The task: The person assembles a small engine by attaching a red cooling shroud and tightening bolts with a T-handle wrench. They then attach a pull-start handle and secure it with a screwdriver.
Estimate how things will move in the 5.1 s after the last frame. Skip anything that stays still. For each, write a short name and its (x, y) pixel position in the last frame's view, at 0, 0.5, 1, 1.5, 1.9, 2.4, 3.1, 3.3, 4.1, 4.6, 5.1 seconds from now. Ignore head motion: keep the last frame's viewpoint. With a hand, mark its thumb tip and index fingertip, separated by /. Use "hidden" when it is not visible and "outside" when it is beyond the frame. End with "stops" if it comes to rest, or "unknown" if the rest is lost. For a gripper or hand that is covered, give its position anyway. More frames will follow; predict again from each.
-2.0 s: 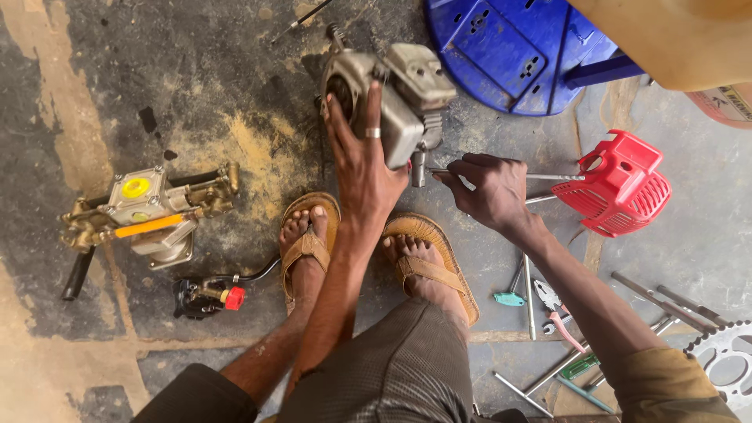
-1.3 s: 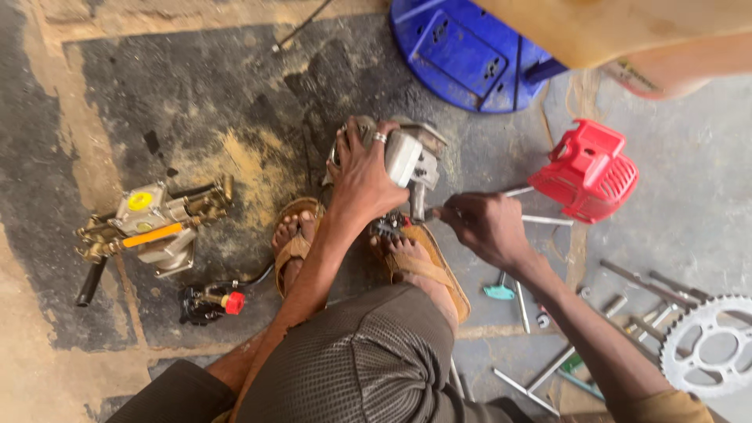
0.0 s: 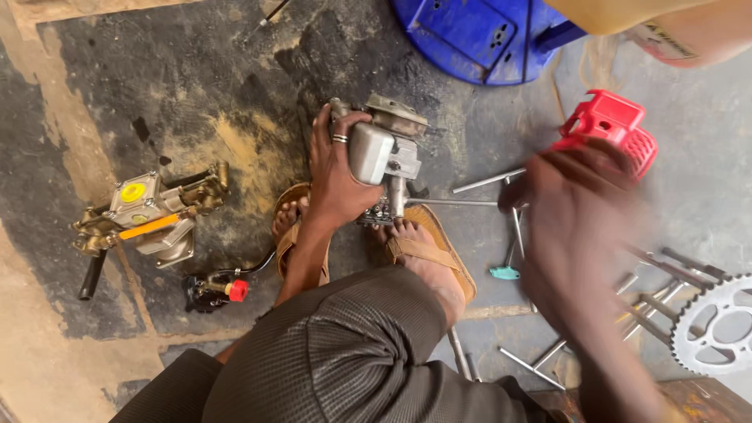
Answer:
small gray metal engine: (382, 150) (369, 142) (366, 142) (363, 134) (362, 132) (364, 131) (361, 122) (365, 141) (361, 142) (357, 150) (342, 134)
red plastic cooling shroud: (611, 135) (611, 135) (611, 135) (611, 135) (611, 135) (611, 135) (611, 135) (611, 135) (541, 181) outside (378, 200)
metal socket wrench with long handle: (461, 202) (461, 202) (461, 202) (423, 211) (429, 212) (455, 239) hidden hidden hidden hidden hidden
left hand: (389, 184)/(363, 112) (364, 175)/(346, 103) (367, 182)/(344, 107) (368, 178)/(347, 92) (363, 176)/(345, 101) (356, 170)/(345, 88) (349, 151)/(334, 73) (349, 166)/(352, 90) (339, 190)/(332, 117) (359, 178)/(335, 121) (352, 168)/(327, 120)
right hand: (518, 193)/(519, 199) (503, 160)/(480, 140) (458, 161)/(460, 160) (416, 166)/(421, 157) (383, 196)/(392, 204) (409, 234)/(405, 228) (525, 278)/(528, 267) (614, 211)/(623, 187) outside unknown

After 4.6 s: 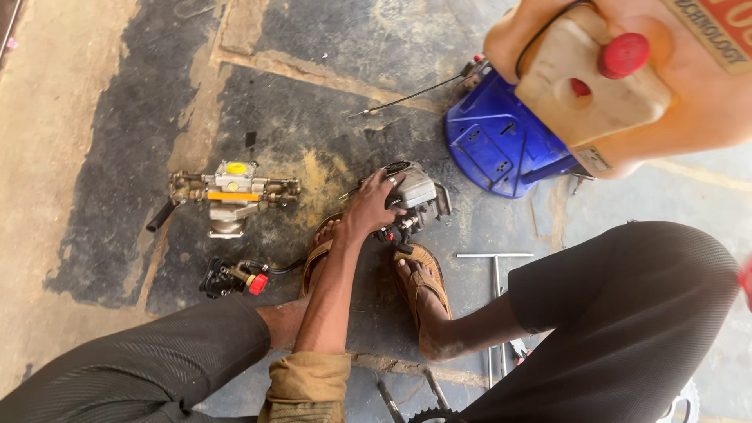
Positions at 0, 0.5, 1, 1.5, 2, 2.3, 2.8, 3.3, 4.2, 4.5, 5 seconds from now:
small gray metal engine: (409, 197) (406, 181) (411, 184) (409, 184) (409, 182) (410, 180) (406, 182) (407, 180) (401, 181) stops
red plastic cooling shroud: (745, 282) (428, 220) (441, 208) (437, 211) (433, 214) (437, 204) (446, 202) (443, 199) (448, 193) (451, 190) (454, 178)
left hand: (404, 216)/(401, 175) (404, 207)/(401, 169) (406, 207)/(397, 167) (405, 215)/(396, 164) (401, 215)/(393, 161) (404, 218)/(393, 161) (419, 230)/(394, 160) (416, 223)/(390, 163) (415, 217)/(370, 181) (411, 214)/(369, 179) (410, 199)/(372, 171)
right hand: (626, 211)/(700, 126) (465, 244)/(447, 193) (468, 226)/(459, 182) (462, 230)/(449, 184) (462, 238)/(441, 191) (464, 225)/(445, 180) (467, 228)/(454, 175) (464, 226)/(456, 169) (463, 202)/(460, 163) (463, 197)/(462, 159) (465, 182)/(467, 157)

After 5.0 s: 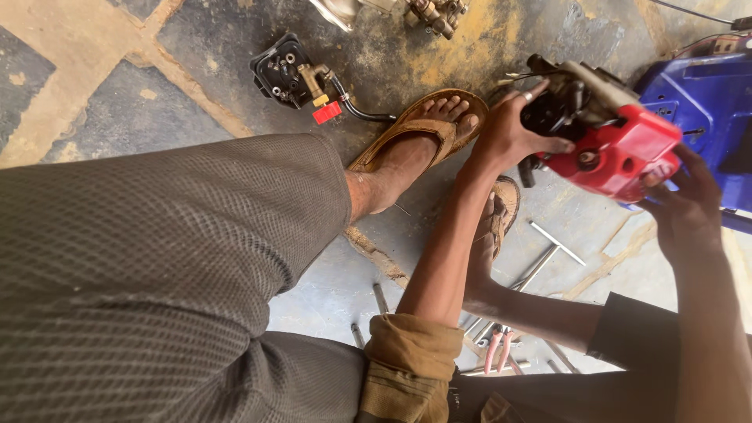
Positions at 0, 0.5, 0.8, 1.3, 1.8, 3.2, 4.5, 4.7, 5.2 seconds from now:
small gray metal engine: (572, 108) (599, 90) (610, 71) (625, 10) outside outside outside stops
red plastic cooling shroud: (619, 154) (665, 121) (678, 98) (708, 12) outside outside outside (714, 0) (697, 2)
left hand: (583, 150)/(552, 72) (616, 123)/(585, 58) (623, 98)/(588, 45) (620, 17)/outside outside outside outside outside (625, 2)/outside
right hand: (648, 176)/(666, 146) (717, 134)/(720, 110) (734, 101)/(735, 74) outside (693, 65)/outside (697, 77)/outside (693, 89)/outside (696, 90)/outside outside

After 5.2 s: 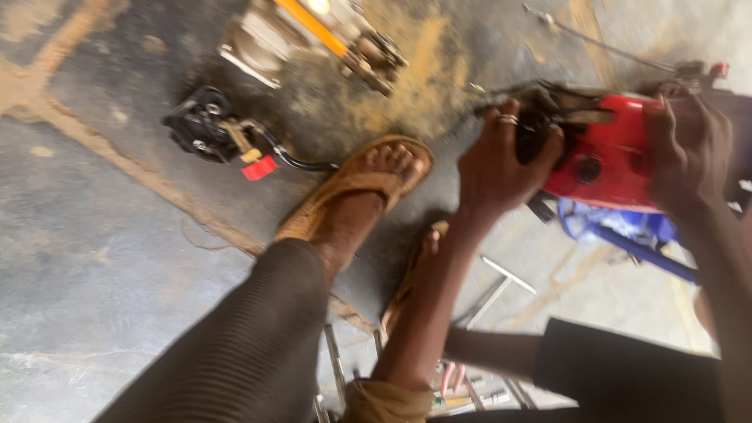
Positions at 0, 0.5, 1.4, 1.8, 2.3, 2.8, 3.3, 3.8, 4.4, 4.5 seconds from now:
red plastic cooling shroud: (613, 155) (628, 159) (628, 152) (641, 152) (616, 152) (613, 150) (610, 149) (618, 146) (635, 144) (639, 142)
right hand: (644, 120)/(664, 68) (654, 109)/(665, 74) (614, 213)/(641, 85) (609, 209)/(634, 95) (593, 209)/(626, 92) (601, 208)/(625, 90) (593, 202)/(626, 90) (588, 199)/(633, 91) (623, 216)/(688, 85) (634, 215)/(696, 92)

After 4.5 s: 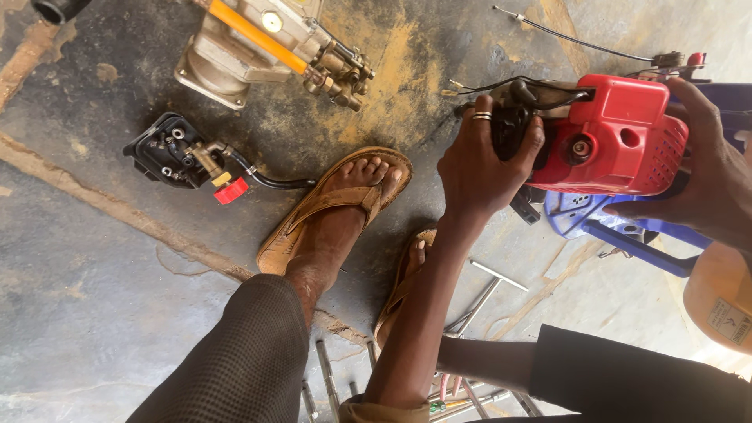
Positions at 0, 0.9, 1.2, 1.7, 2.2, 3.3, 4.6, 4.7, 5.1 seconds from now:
small gray metal engine: (524, 120) (527, 125) (532, 126) (536, 146) (542, 156) (581, 179) (557, 162) (562, 164) (562, 186)
red plastic cooling shroud: (613, 136) (600, 144) (600, 151) (549, 206) (539, 213) (562, 232) (545, 212) (548, 214) (549, 220)
left hand: (539, 126)/(484, 93) (540, 129)/(502, 112) (535, 132)/(502, 109) (503, 155)/(490, 126) (502, 163)/(494, 138) (592, 189)/(574, 170) (585, 170)/(558, 160) (588, 170)/(561, 160) (579, 166)/(549, 152)
right hand: (614, 213)/(668, 82) (587, 199)/(640, 117) (601, 216)/(656, 105) (539, 251)/(598, 163) (533, 255)/(600, 180) (537, 266)/(611, 197) (674, 174)/(667, 155) (638, 152)/(603, 145) (641, 166)/(621, 172)

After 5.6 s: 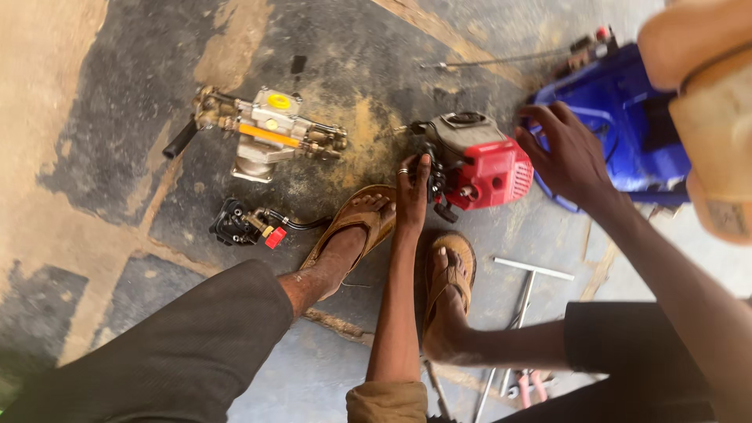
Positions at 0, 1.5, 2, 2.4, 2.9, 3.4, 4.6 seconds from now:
small gray metal engine: (458, 148) (437, 144) (444, 145) (442, 136) (447, 134) (454, 124) (452, 135)
red plastic cooling shroud: (491, 174) (469, 166) (473, 138) (474, 128) (475, 125) (477, 104) (500, 132)
left hand: (427, 147)/(424, 145) (447, 162)/(400, 137) (435, 126)/(407, 125) (437, 122)/(418, 118) (435, 114)/(423, 107) (427, 86)/(424, 98) (466, 184)/(494, 133)
right hand: (524, 129)/(530, 114) (477, 201)/(454, 133) (486, 173)/(461, 88) (464, 127)/(461, 76) (476, 79)/(474, 69) (493, 90)/(492, 73) (489, 186)/(509, 151)

